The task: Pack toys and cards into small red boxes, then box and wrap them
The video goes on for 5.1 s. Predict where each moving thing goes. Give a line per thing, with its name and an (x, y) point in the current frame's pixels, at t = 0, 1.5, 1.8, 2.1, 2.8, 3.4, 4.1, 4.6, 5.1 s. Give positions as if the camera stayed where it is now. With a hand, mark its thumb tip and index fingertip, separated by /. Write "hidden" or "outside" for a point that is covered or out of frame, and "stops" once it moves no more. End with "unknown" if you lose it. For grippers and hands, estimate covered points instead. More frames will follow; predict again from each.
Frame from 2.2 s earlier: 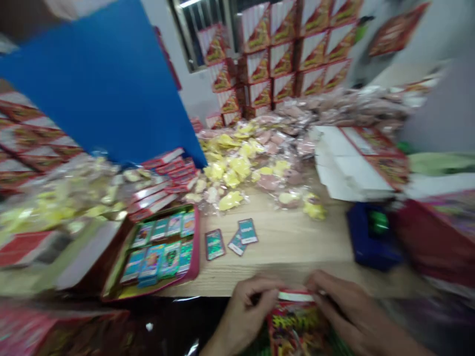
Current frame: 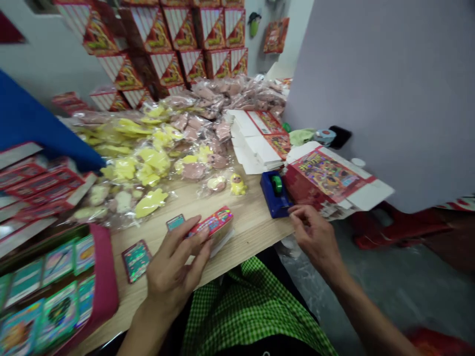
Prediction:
small red printed box: (212, 230) (184, 250) (197, 238) (200, 243) (217, 248) (195, 300) (172, 287) stops
yellow toy in clear bag: (237, 185) (237, 185) (237, 185) (237, 185) (227, 216) (237, 275) hidden hidden hidden
teal trading card with dark red border: (137, 260) (137, 260) (137, 260) (137, 260) (137, 260) (137, 260) (137, 260) (130, 252) (129, 240)
left hand: (203, 242)/(206, 234) (201, 243)/(202, 232) (209, 238)/(210, 215) (177, 235)/(171, 236) (224, 267)/(218, 222) (204, 329)/(216, 248) (152, 250)/(137, 245) (133, 262)/(139, 252) (120, 244)/(132, 245)
right hand: (286, 218)/(288, 223) (206, 246)/(215, 202) (208, 246)/(218, 203) (238, 216)/(233, 195) (266, 216)/(231, 216) (275, 303)/(243, 349) (187, 241)/(169, 232) (182, 255)/(176, 256) (183, 213)/(182, 213)

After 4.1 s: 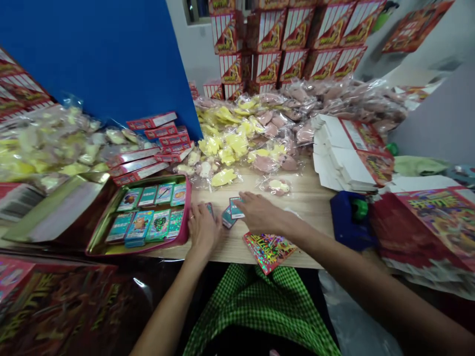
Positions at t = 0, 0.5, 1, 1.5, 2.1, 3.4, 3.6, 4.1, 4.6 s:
small red printed box: (270, 247) (270, 247) (270, 247) (286, 244) (294, 215) (255, 219) (260, 228) (252, 217) (261, 216)
yellow toy in clear bag: hidden hidden hidden hidden hidden (252, 225) (262, 234) hidden hidden
teal trading card: (237, 208) (238, 209) (244, 195) (284, 194) (309, 193) (261, 208) (256, 209) (291, 255) (280, 233)
teal trading card with dark red border: (209, 211) (204, 208) (210, 198) (201, 212) stops
left hand: (219, 214)/(210, 204) (206, 215)/(208, 211) (207, 198)/(212, 203) (291, 218)/(265, 193) (291, 227)/(260, 191) (225, 212)/(211, 211) (233, 224)/(218, 224) (229, 214)/(220, 213) (242, 208)/(238, 202)
right hand: (248, 221)/(235, 207) (238, 230)/(233, 228) (252, 196)/(249, 196) (295, 193)/(289, 195) (331, 196)/(315, 188) (314, 214)/(298, 206) (266, 228)/(251, 208) (309, 262)/(294, 258) (275, 203)/(268, 212)

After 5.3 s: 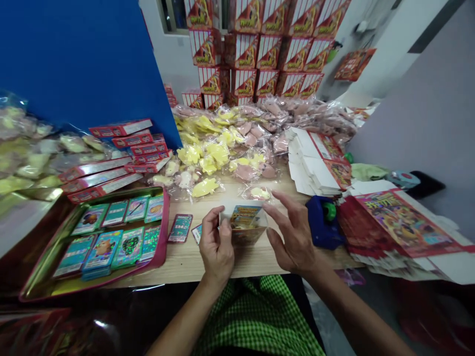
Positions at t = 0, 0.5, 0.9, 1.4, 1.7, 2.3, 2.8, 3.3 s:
small red printed box: (243, 227) (246, 227) (244, 226) (246, 229) (246, 232) (256, 227) (278, 228) (280, 227)
left hand: (225, 221)/(222, 210) (225, 221)/(226, 210) (228, 225)/(230, 211) (239, 233)/(237, 221) (235, 236)/(247, 231) (253, 235)/(266, 227) (276, 237)/(285, 232) (277, 235)/(287, 232)
right hand: (270, 229)/(261, 208) (274, 228)/(264, 215) (270, 224)/(265, 211) (266, 232)/(260, 219) (269, 232)/(261, 236) (306, 232)/(294, 220) (339, 229)/(337, 233) (318, 248)/(313, 252)

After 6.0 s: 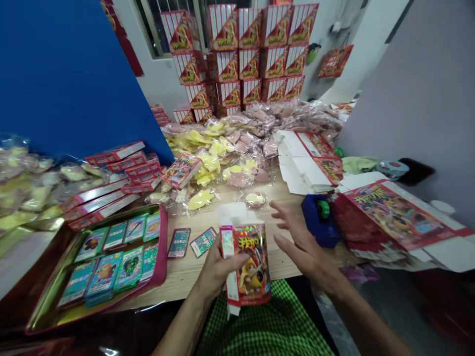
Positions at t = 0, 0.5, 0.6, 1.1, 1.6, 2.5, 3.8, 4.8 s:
small red printed box: (247, 263) (261, 270) (255, 272) (251, 289) (247, 299) (267, 231) (264, 235) (259, 235)
left hand: (252, 259)/(247, 234) (252, 252)/(242, 236) (245, 251)/(230, 233) (236, 265)/(240, 252) (243, 275)/(247, 270) (240, 235)/(249, 224) (249, 245)/(258, 240) (259, 239)/(257, 236)
right hand: (271, 236)/(262, 222) (269, 234)/(263, 228) (270, 240)/(266, 230) (269, 254)/(266, 253) (262, 268)/(263, 280) (336, 238)/(329, 229) (284, 251)/(278, 250) (259, 241)/(266, 213)

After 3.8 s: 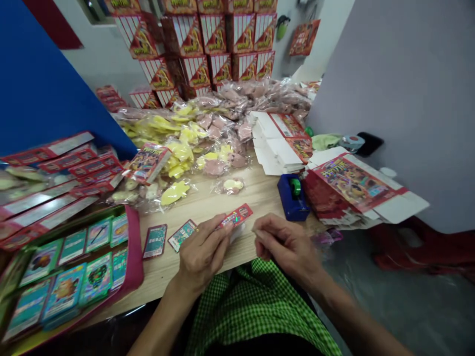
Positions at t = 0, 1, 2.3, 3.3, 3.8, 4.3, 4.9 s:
small red printed box: (235, 221) (230, 221) (222, 224) (244, 222) (230, 241) stops
pink and cream toy in clear bag: (232, 185) (232, 185) (245, 205) hidden hidden hidden hidden
teal trading card with dark red border: (155, 241) (155, 241) (155, 241) (155, 241) (161, 236) (160, 233) hidden
glittery teal trading card: (183, 234) (183, 234) (183, 234) (183, 234) (188, 249) (185, 237) (192, 235)
left hand: (225, 232)/(233, 226) (234, 224)/(232, 222) (229, 246)/(220, 211) (269, 252)/(238, 199) (161, 245)/(165, 234) (167, 236)/(173, 231) (180, 216)/(180, 218)
right hand: (258, 233)/(253, 232) (234, 227)/(243, 197) (272, 210)/(247, 208) (270, 205)/(249, 197) (197, 282)/(186, 261) (203, 246)/(192, 249) (202, 209)/(201, 215)

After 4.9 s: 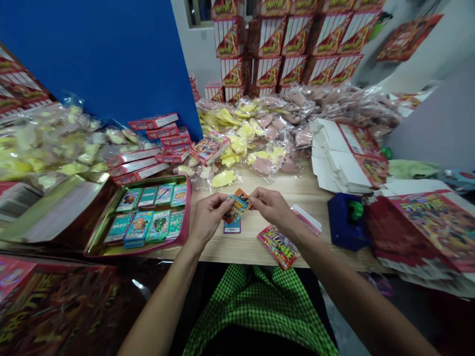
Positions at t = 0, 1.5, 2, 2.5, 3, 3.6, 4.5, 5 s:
small red printed box: (286, 239) (280, 212) (283, 210) (285, 213) (297, 215) (324, 220) (321, 218) (323, 215)
left hand: (235, 199)/(231, 201) (256, 205)/(257, 193) (270, 214)/(259, 197) (268, 216)/(276, 214) (277, 218)/(285, 214) (303, 228)/(314, 224) (306, 229)/(317, 220) (322, 229)/(315, 222)
right hand: (250, 199)/(247, 205) (297, 208)/(295, 197) (296, 219)/(294, 206) (301, 219)/(293, 223) (338, 224)/(326, 212) (361, 234)/(364, 244) (307, 222)/(304, 201) (316, 225)/(315, 203)

